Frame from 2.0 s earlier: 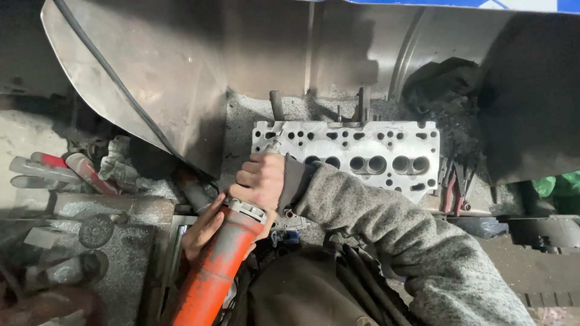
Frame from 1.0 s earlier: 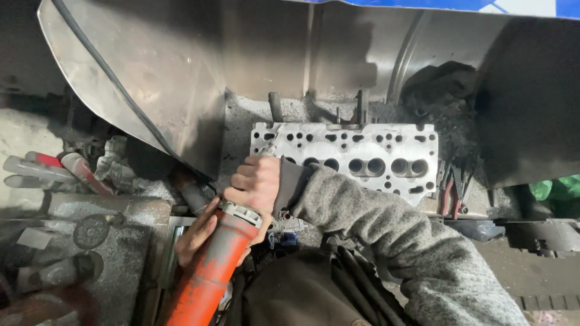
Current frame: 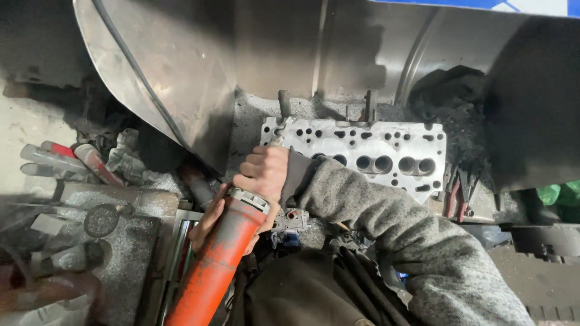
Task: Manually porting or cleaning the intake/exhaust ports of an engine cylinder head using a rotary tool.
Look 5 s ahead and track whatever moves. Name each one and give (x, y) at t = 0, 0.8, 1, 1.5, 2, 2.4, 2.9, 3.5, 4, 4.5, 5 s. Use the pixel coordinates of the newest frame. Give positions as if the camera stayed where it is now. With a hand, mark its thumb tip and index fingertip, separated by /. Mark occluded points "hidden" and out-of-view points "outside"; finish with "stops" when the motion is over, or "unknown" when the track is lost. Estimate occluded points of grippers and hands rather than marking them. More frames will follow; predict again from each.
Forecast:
orange rotary die grinder: (232, 234) (233, 242) (233, 236) (235, 240) (225, 235) (221, 232) (221, 234) (211, 229) stops
left hand: (219, 197)/(260, 211) (246, 249)/(222, 224) (246, 242)/(220, 214) (217, 214)/(243, 197) (215, 193)/(262, 202) (207, 190)/(255, 204) (199, 199)/(230, 182) (197, 186)/(231, 177) (195, 187)/(225, 185) (200, 177)/(241, 179) (203, 185)/(250, 191)
right hand: (257, 227)/(253, 182) (255, 227)/(249, 192) (260, 237)/(246, 185) (263, 238)/(250, 187) (254, 230)/(244, 181) (245, 223)/(238, 180) (247, 228)/(240, 181) (240, 226)/(235, 175) stops

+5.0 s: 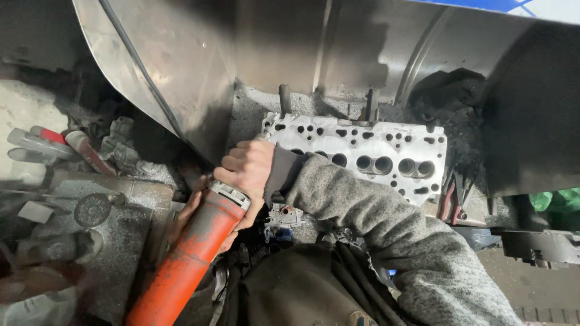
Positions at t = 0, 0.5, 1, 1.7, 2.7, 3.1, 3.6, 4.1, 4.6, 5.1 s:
orange rotary die grinder: (207, 229) (214, 232) (215, 227) (218, 230) (232, 234) (234, 233) (229, 225) (243, 226) stops
left hand: (199, 185)/(247, 193) (200, 190)/(241, 214) (209, 180)/(257, 204) (205, 188)/(248, 195) (219, 196)/(253, 189) (221, 192)/(252, 180) (216, 186)/(241, 167) (230, 189)/(251, 168) (232, 188)/(270, 190) (224, 190)/(262, 196)
right hand: (236, 228)/(232, 176) (243, 231)/(234, 179) (244, 230)/(241, 178) (243, 227)/(244, 179) (258, 237)/(259, 184) (261, 235)/(260, 179) (258, 229)/(257, 173) (270, 230)/(270, 174) (271, 227)/(272, 176) (265, 228)/(265, 177)

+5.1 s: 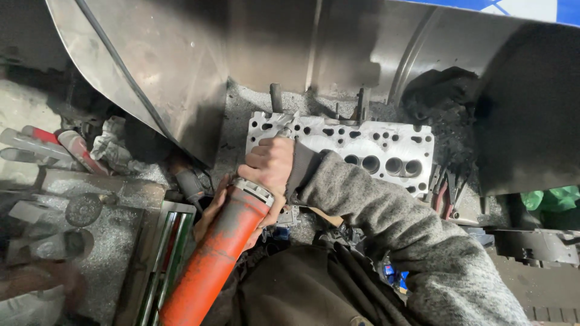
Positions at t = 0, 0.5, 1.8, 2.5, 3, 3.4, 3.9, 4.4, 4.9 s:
orange rotary die grinder: (233, 225) (236, 226) (286, 227) (375, 250) (392, 246) (389, 243) (390, 241) (390, 230) (358, 206)
left hand: (216, 189)/(254, 194) (220, 189)/(248, 173) (264, 195)/(283, 174) (391, 262)/(368, 225) (411, 255)/(388, 212) (410, 250)/(386, 207) (409, 248)/(384, 208) (409, 238)/(385, 194) (373, 230)/(362, 172)
right hand: (257, 226)/(256, 175) (263, 224)/(261, 174) (316, 231)/(305, 176) (392, 258)/(386, 197) (408, 250)/(402, 191) (401, 242)/(398, 188) (410, 251)/(400, 188) (406, 238)/(407, 178) (384, 225)/(398, 163)

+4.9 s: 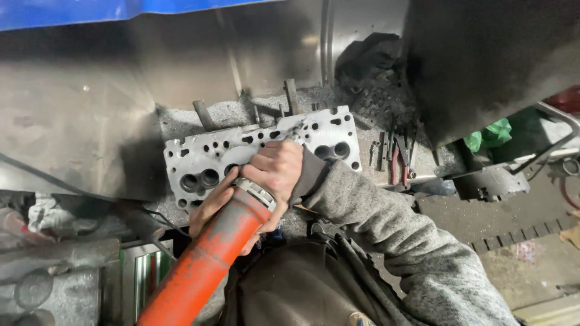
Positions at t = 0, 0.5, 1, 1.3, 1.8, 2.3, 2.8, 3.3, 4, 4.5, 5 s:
orange rotary die grinder: (228, 229) (208, 218) (213, 221) (208, 222) (207, 225) (204, 225) (214, 227) (223, 220) (253, 232) (256, 237) (256, 239)
left hand: (250, 247)/(224, 195) (212, 206)/(221, 178) (233, 235)/(215, 184) (222, 230)/(214, 190) (207, 199)/(225, 186) (210, 220)/(207, 182) (236, 240)/(211, 194) (234, 217)/(228, 185) (222, 200)/(251, 197) (269, 227)/(250, 204) (270, 229)/(246, 209)
right hand: (262, 237)/(260, 173) (236, 227)/(244, 169) (243, 232)/(246, 170) (236, 234)/(239, 173) (229, 234)/(235, 176) (232, 237)/(236, 178) (244, 232)/(242, 175) (251, 229)/(249, 168) (277, 229)/(271, 175) (284, 237)/(270, 180) (281, 237)/(275, 183)

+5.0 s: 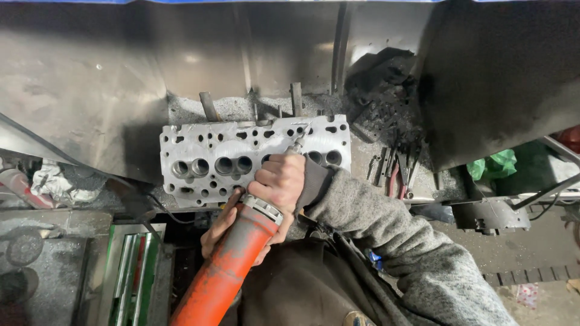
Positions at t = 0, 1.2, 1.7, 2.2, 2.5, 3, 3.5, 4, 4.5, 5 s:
orange rotary die grinder: (243, 241) (239, 234) (243, 236) (246, 236) (253, 244) (287, 233) (322, 222) (296, 241) (269, 235) (273, 235)
aluminum engine cylinder head: (256, 161) (256, 161) (256, 161) (256, 161) (256, 161) (256, 161) (245, 157) (244, 164) stops
left hand: (258, 233)/(238, 209) (267, 236)/(235, 207) (271, 240)/(234, 207) (243, 218)/(249, 201) (269, 261)/(226, 231) (265, 236)/(262, 208) (330, 152)/(303, 106) (293, 249)/(278, 214) (292, 250)/(253, 223) (294, 263)/(251, 226)
right hand: (267, 243)/(271, 189) (270, 245)/(265, 183) (268, 238)/(266, 182) (269, 238)/(269, 184) (260, 250)/(266, 200) (283, 234)/(281, 193) (341, 201)/(333, 173) (303, 238)/(306, 192) (287, 237)/(270, 186) (290, 239)/(273, 190)

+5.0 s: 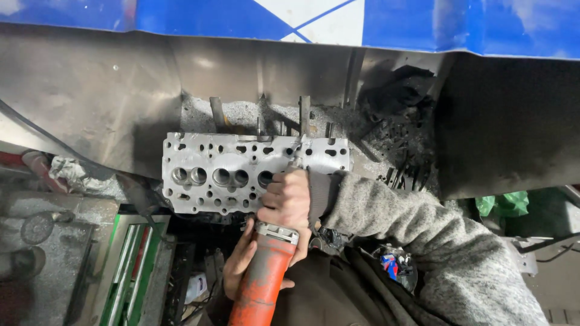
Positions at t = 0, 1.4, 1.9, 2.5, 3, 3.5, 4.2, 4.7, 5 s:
orange rotary die grinder: (271, 256) (253, 262) (261, 259) (268, 266) (256, 268) (267, 270) (258, 266) (265, 267) (270, 268)
left hand: (290, 286)/(250, 245) (245, 259)/(239, 220) (255, 252)/(254, 225) (272, 271)/(253, 236) (232, 247)/(247, 221) (239, 248)/(256, 220) (233, 247)/(251, 221) (241, 246)/(262, 223) (245, 247)/(264, 224)
right hand: (288, 263)/(276, 212) (279, 269)/(265, 212) (283, 268)/(274, 211) (289, 272)/(282, 215) (279, 274)/(271, 219) (283, 274)/(269, 220) (283, 276)/(272, 217) (291, 275)/(277, 217) (288, 275)/(279, 219)

